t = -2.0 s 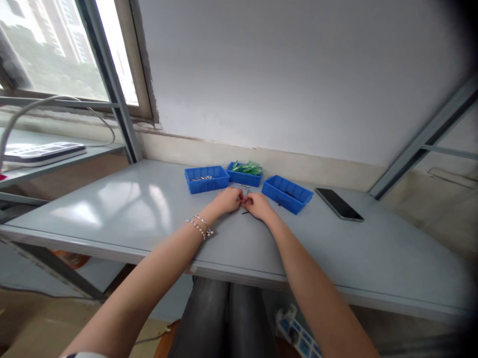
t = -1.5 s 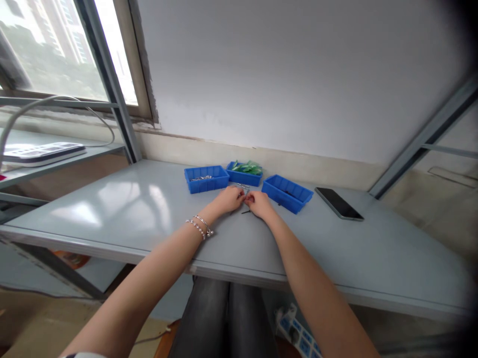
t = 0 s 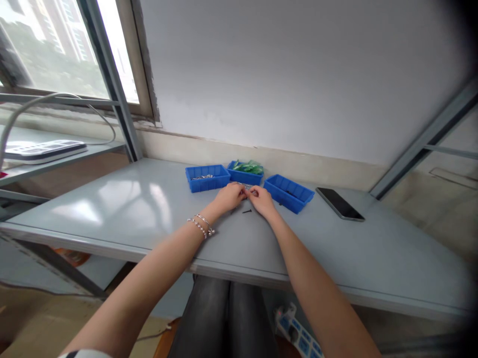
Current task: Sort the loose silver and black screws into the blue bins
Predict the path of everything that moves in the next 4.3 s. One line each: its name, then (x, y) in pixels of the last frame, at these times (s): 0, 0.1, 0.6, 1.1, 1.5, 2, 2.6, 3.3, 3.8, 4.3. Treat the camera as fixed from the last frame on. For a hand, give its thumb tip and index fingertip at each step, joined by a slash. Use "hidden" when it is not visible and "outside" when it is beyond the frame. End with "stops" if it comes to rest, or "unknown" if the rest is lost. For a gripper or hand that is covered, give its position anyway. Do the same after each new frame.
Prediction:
few black screws: (250, 193) (250, 193) (251, 193) (251, 193) (251, 193) (252, 193) (257, 190) (282, 185) (282, 187) hidden
right hand: (246, 191)/(248, 195) (246, 191)/(248, 196) (246, 192)/(247, 196) (245, 192)/(247, 196) (245, 192)/(247, 197) (247, 193)/(247, 196) (253, 190)/(254, 193) (281, 183)/(282, 183) (281, 187)/(282, 187) (280, 187)/(281, 188)

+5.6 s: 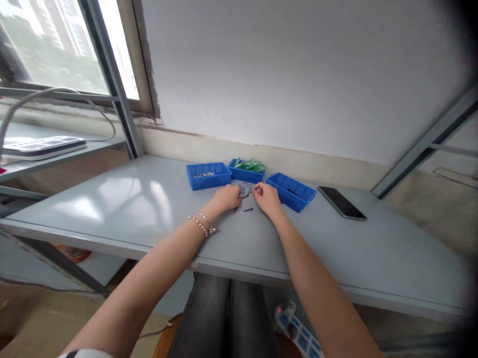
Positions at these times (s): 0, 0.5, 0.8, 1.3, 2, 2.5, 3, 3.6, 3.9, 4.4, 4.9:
right hand: (255, 191)/(253, 192) (250, 194)/(249, 195) (248, 196)/(246, 198) (246, 197)/(244, 199) (246, 198)/(244, 199) (239, 206)/(243, 204) (242, 206)/(242, 204) (245, 201)/(244, 201) stops

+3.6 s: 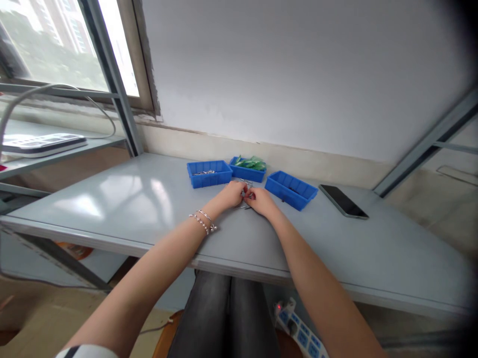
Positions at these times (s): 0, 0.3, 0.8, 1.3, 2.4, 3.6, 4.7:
bunch of silver screws: (243, 191) (241, 189) (242, 190) (243, 193) (247, 187) (241, 183) (225, 182)
bunch of black screws: (249, 195) (250, 196) (250, 196) (250, 196) (258, 186) (256, 186) (255, 188)
left hand: (240, 196)/(246, 194) (242, 197)/(241, 190) (240, 196)/(243, 193) (240, 197)/(244, 194) (248, 190)/(250, 190) (241, 185)/(241, 185) (223, 185)/(226, 185)
right hand: (246, 199)/(245, 199) (246, 199)/(245, 199) (246, 199)/(244, 199) (247, 198)/(245, 199) (255, 183)/(254, 191) stops

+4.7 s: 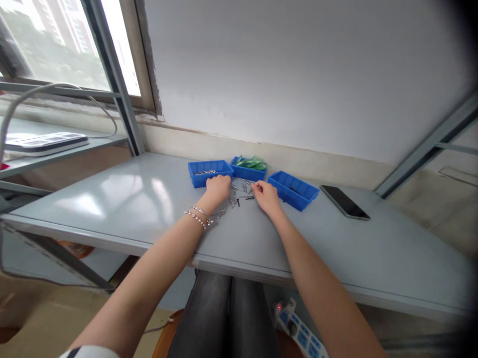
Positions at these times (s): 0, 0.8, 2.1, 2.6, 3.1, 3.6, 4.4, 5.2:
bunch of silver screws: (226, 182) (215, 172) hidden hidden hidden hidden hidden hidden
bunch of black screws: (256, 188) (257, 188) (252, 191) (245, 200) stops
left hand: (224, 185)/(227, 185) (224, 173)/(223, 172) stops
right hand: (252, 185)/(252, 191) (252, 186)/(252, 191) (246, 192)/(247, 194) (235, 212)/(238, 203) (236, 209)/(239, 201) (239, 205)/(240, 202) (238, 205)/(241, 201) (234, 207)/(237, 198)

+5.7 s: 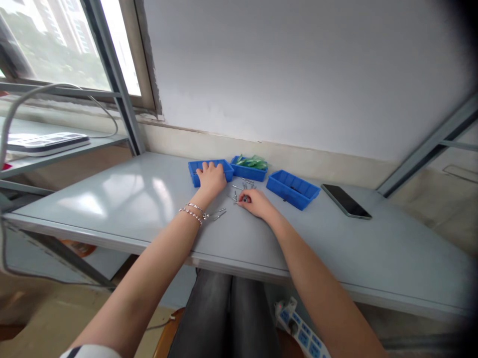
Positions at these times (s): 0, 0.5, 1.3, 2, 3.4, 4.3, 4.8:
bunch of black screws: (244, 199) (246, 196) (251, 191) (253, 189) (252, 191) stops
left hand: (223, 174)/(221, 172) (229, 173)/(228, 171) (246, 185)/(244, 192) (246, 184)/(243, 192) (249, 188)/(248, 191) (247, 191)/(247, 194) (248, 191)/(248, 194)
right hand: (239, 204)/(239, 203) (243, 198)/(243, 199) (248, 192)/(247, 193) (250, 189)/(250, 190) (250, 191)/(248, 193) (247, 195)/(246, 196) (247, 195)/(246, 196)

